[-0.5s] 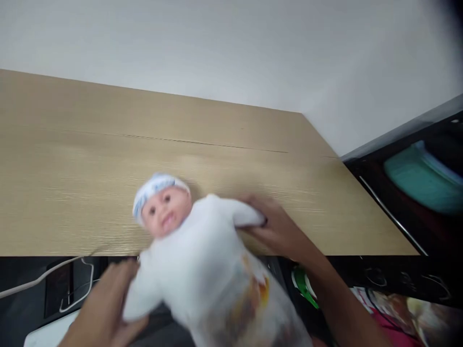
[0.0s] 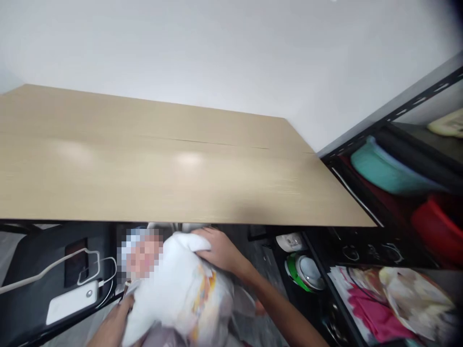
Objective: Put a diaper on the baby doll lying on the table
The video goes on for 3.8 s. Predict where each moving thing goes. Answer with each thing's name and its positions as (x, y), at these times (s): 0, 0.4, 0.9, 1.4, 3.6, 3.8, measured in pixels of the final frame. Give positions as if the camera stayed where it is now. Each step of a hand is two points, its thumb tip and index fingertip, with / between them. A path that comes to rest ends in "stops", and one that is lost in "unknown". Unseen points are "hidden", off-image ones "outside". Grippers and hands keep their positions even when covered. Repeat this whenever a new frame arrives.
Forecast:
baby doll in white outfit: (181, 287) (178, 287) (180, 282) (181, 284) (169, 292) (169, 290)
white diaper with orange print: (207, 301) (207, 304) (208, 304) (207, 315) (213, 247) (205, 244)
left hand: (143, 335)/(147, 304) (143, 323)/(138, 300) (198, 297)/(204, 289) (183, 316)/(185, 318) (201, 316)/(211, 299) (201, 319)/(214, 301)
right hand: (197, 251)/(187, 239) (205, 262)/(201, 260) (211, 250)/(211, 254) (199, 285)/(196, 282) (210, 254)/(217, 246) (207, 250)/(216, 241)

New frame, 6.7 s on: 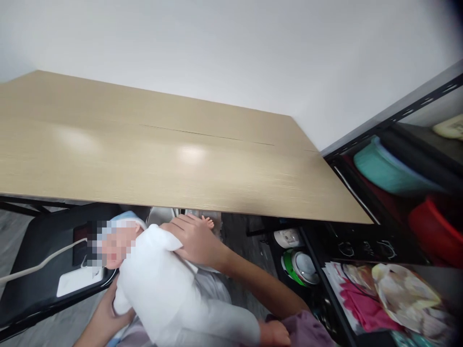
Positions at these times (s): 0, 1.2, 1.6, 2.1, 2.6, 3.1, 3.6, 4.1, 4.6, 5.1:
baby doll in white outfit: (166, 294) (213, 261) (214, 247) (210, 221) (204, 189) (199, 160) (197, 140) (197, 128) stops
left hand: (136, 294)/(129, 273) (151, 245)/(155, 224) (160, 220)/(159, 205) (165, 199)/(153, 187) (168, 177)/(153, 171) (167, 156)/(157, 146) (166, 136)/(158, 129) (167, 126)/(157, 118) (164, 128)/(156, 117) (161, 126)/(157, 120)
right hand: (167, 244)/(161, 231) (240, 227)/(241, 216) (243, 217)/(243, 206) (239, 208)/(244, 196) (232, 187)/(236, 180) (224, 163)/(230, 159) (223, 146)/(226, 140) (218, 131)/(223, 129) (222, 137)/(229, 129) (225, 136)/(230, 128)

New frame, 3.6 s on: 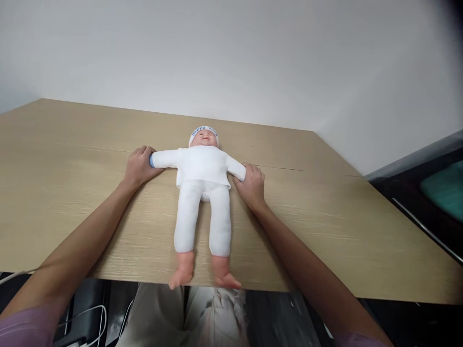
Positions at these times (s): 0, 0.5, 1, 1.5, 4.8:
baby doll in white outfit: (204, 176) (204, 158) (204, 154) (203, 154) (205, 172)
left hand: (166, 166)/(156, 157) (168, 152)/(156, 143) (164, 155)/(155, 143) (161, 153)/(157, 145) unknown
right hand: (237, 175)/(240, 167) (230, 156)/(235, 152) (234, 163)/(242, 153) (238, 161)/(243, 150) outside

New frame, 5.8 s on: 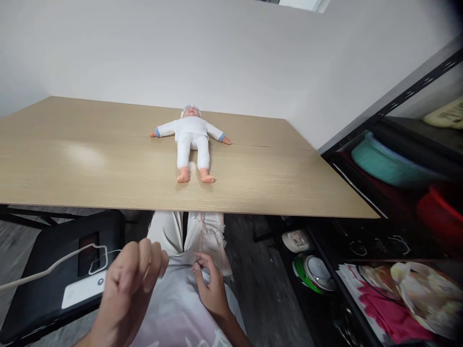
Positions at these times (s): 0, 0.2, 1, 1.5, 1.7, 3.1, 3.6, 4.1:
white diaper with orange print: (208, 239) (208, 239) (208, 239) (208, 239) (208, 239) (208, 239) (208, 239) (215, 267)
left hand: (120, 265)/(125, 284) (150, 247)/(150, 261) (164, 264)/(162, 279) stops
right hand: (198, 264)/(194, 256) (200, 265)/(196, 255) (175, 269)/(169, 271) (180, 263)/(175, 267) (175, 265)/(169, 266) (171, 272)/(168, 285) (229, 241)/(231, 240) (221, 254)/(219, 244)

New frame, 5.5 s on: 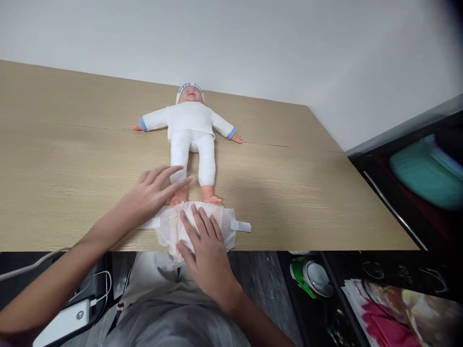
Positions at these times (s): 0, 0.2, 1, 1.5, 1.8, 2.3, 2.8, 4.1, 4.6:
baby doll in white outfit: (192, 130) (192, 130) (196, 111) (201, 102) (187, 107) (189, 129) (186, 132) (190, 120) (190, 120)
white diaper with orange print: (190, 236) (188, 238) (195, 231) (192, 210) (190, 196) (187, 174) (187, 174) (190, 141) (189, 154)
left hand: (168, 196)/(191, 185) (182, 190)/(218, 189) (220, 143)/(227, 121) (219, 124)/(223, 104) (211, 139)/(217, 119) (177, 180)/(187, 166) (153, 183)/(174, 181) (182, 118)/(177, 126) (192, 109)/(190, 105)
right hand: (180, 242)/(181, 213) (180, 241)/(180, 213) (180, 190)/(178, 173) unknown

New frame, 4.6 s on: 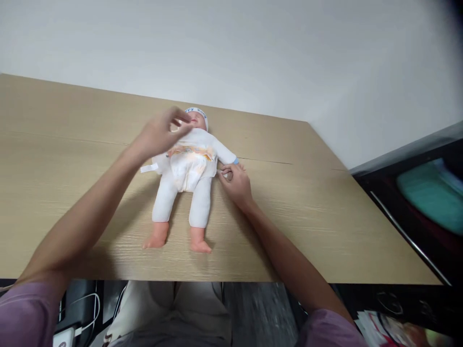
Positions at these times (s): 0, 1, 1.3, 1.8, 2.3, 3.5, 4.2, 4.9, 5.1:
white diaper with orange print: (190, 170) (188, 169) (186, 168) (186, 173) (186, 169) (181, 172) (183, 171) (184, 171) (179, 171)
left hand: (193, 129)/(191, 124) (214, 175)/(217, 155) (212, 171)/(215, 154) (205, 151)/(213, 138) (161, 160)/(159, 157) (157, 145)/(149, 158) (175, 140)/(175, 153) (173, 148)/(168, 147) (168, 154)/(164, 152)
right hand: (220, 171)/(222, 170) (212, 156)/(221, 151) (204, 157)/(212, 150) (212, 168)/(202, 157) (208, 168)/(200, 153) (164, 155)/(161, 153) (176, 147)/(172, 134) (184, 148)/(175, 139) (192, 158)/(184, 160)

